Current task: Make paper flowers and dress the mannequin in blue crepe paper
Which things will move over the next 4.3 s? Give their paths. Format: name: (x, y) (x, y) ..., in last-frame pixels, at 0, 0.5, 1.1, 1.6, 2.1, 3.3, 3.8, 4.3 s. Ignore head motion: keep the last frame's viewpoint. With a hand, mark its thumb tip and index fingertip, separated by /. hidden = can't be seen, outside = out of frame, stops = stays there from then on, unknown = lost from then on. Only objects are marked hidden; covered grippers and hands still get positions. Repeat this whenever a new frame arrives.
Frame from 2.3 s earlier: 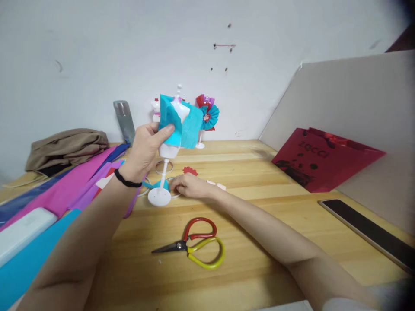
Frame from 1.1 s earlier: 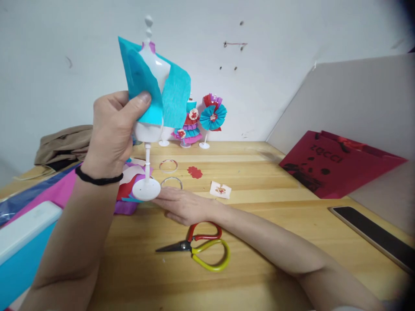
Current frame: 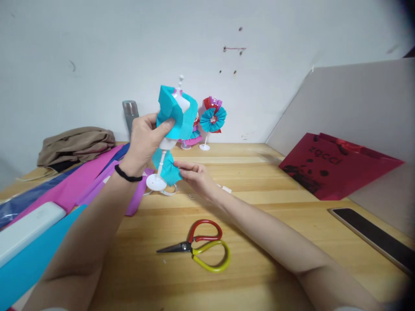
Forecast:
white miniature mannequin on stand: (168, 142) (158, 134) (139, 120) (169, 140) (186, 153) (199, 166) (197, 163) (193, 160)
large blue crepe paper piece: (176, 116) (163, 101) (135, 68) (179, 111) (203, 126) (215, 142) (209, 140) (203, 138)
small blue crepe paper piece: (166, 168) (168, 172) (136, 212) (150, 217) stops
right hand: (179, 173)/(174, 164) (176, 182)/(167, 173) (155, 235)/(142, 225) (183, 174)/(184, 178) (214, 136)/(209, 134) (223, 130)/(222, 138) (214, 136)/(218, 151) (207, 142)/(209, 147)

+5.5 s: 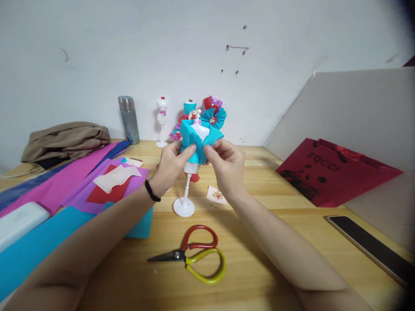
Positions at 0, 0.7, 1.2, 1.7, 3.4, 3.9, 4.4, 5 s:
left hand: (198, 144)/(197, 148) (192, 145)/(192, 146) (193, 147)/(195, 147) (193, 144)/(193, 145) (186, 139)/(189, 151) (192, 141)/(188, 144) (191, 139)/(190, 146) (193, 144)/(191, 144)
right hand: (204, 145)/(209, 154) (200, 148)/(204, 152) (200, 147)/(199, 151) (217, 139)/(226, 137) (195, 150)/(198, 155) (193, 151)/(197, 156) stops

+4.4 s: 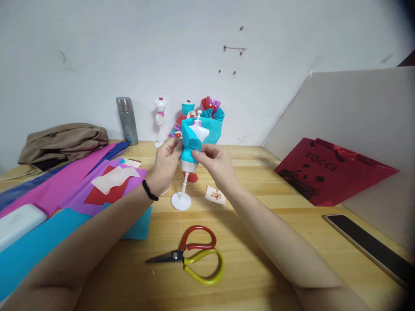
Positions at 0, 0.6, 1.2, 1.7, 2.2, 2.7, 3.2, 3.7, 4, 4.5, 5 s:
left hand: (188, 140)/(188, 146) (190, 144)/(188, 144) (190, 141)/(186, 145) (195, 146)/(194, 155) (199, 152)/(195, 153) (196, 150)/(195, 149) (193, 145)/(190, 146) (195, 146)/(192, 146) (196, 148)/(191, 147) (198, 150)/(193, 149) (198, 150)/(193, 151)
right hand: (192, 152)/(193, 156) (191, 152)/(192, 157) (191, 152)/(192, 156) (191, 150)/(194, 156) (190, 150)/(197, 156) (208, 138)/(211, 147) (207, 142)/(210, 144) (197, 149)/(203, 154) (196, 150)/(202, 155) (200, 147)/(204, 151) (199, 147)/(201, 150)

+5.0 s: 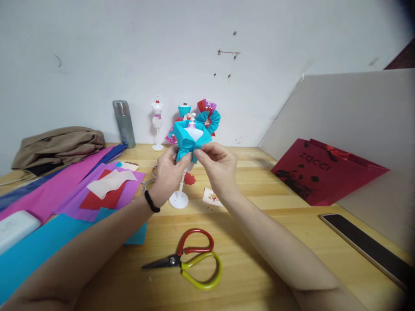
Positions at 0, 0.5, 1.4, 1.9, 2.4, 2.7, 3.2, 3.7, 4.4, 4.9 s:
white miniature mannequin on stand: (185, 166) (186, 166) (183, 159) (184, 163) (185, 164) (185, 164) (187, 163) (189, 165) (180, 159) (194, 160)
large blue crepe paper piece: (191, 143) (191, 143) (183, 137) (188, 140) (188, 140) (187, 140) (190, 140) (193, 141) (181, 138) (195, 134)
left hand: (194, 152)/(189, 154) (197, 156)/(191, 153) (187, 146)/(188, 144) (189, 150)/(188, 151) (187, 150)/(187, 153) (187, 150)/(186, 154) (191, 150)/(192, 149) (194, 152)/(194, 152) (186, 148)/(182, 153) (195, 152)/(196, 146)
right hand: (194, 150)/(197, 153) (199, 147)/(195, 156) (192, 153)/(189, 150) (186, 153)/(185, 156) (187, 154)/(186, 158) (187, 155)/(187, 158) (201, 146)/(205, 141) (202, 148)/(199, 152) (186, 161)/(181, 147) (192, 150)/(194, 147)

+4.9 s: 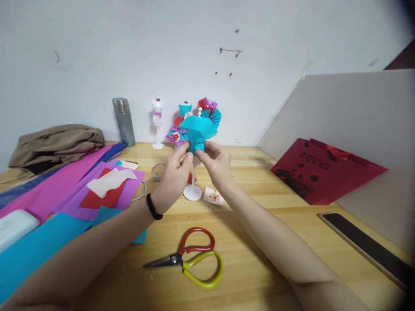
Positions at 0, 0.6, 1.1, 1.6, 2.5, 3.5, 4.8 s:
white miniature mannequin on stand: (196, 159) (193, 161) (193, 161) (192, 160) (192, 159) (191, 162) (187, 164)
large blue crepe paper piece: (197, 132) (194, 135) (197, 136) (196, 137) (196, 134) (195, 134) (188, 137)
left hand: (197, 151)/(198, 145) (197, 150)/(190, 152) (197, 153)/(190, 150) (192, 152)/(190, 149) (195, 153)/(193, 148) (192, 148)/(184, 163) (194, 153)/(188, 163)
right hand: (194, 149)/(195, 146) (197, 150)/(193, 149) (196, 155)/(192, 149) (195, 154)/(192, 147) (194, 155)/(191, 147) (193, 152)/(190, 148) (186, 157)/(186, 154)

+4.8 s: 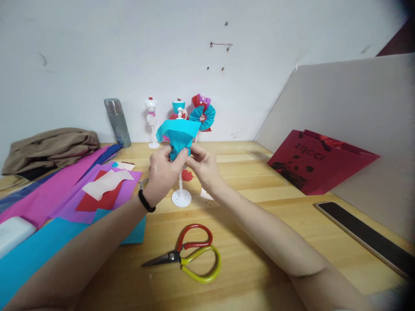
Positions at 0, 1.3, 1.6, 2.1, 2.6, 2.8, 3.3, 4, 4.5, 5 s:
white miniature mannequin on stand: (180, 162) (182, 162) (183, 160) (183, 161) (180, 162) (180, 162) (184, 163) (178, 162) (161, 141) (179, 164)
large blue crepe paper piece: (179, 136) (183, 133) (184, 133) (184, 133) (181, 134) (181, 134) (183, 139) (177, 136) (153, 110) (184, 137)
left hand: (187, 151)/(181, 161) (185, 148)/(186, 155) (191, 148)/(187, 152) (192, 147)/(191, 151) (188, 145)/(187, 149) (186, 147)/(187, 151) (187, 152)/(187, 157) (175, 144)/(182, 152) (158, 121)/(164, 128) (185, 150)/(182, 158)
right hand: (178, 156)/(179, 153) (186, 148)/(183, 152) (184, 150)/(185, 151) (185, 148)/(188, 146) (188, 152)/(185, 156) (189, 153)/(184, 155) (193, 157)/(187, 154) (190, 157)/(185, 148) (196, 153)/(191, 147) (200, 150)/(206, 140)

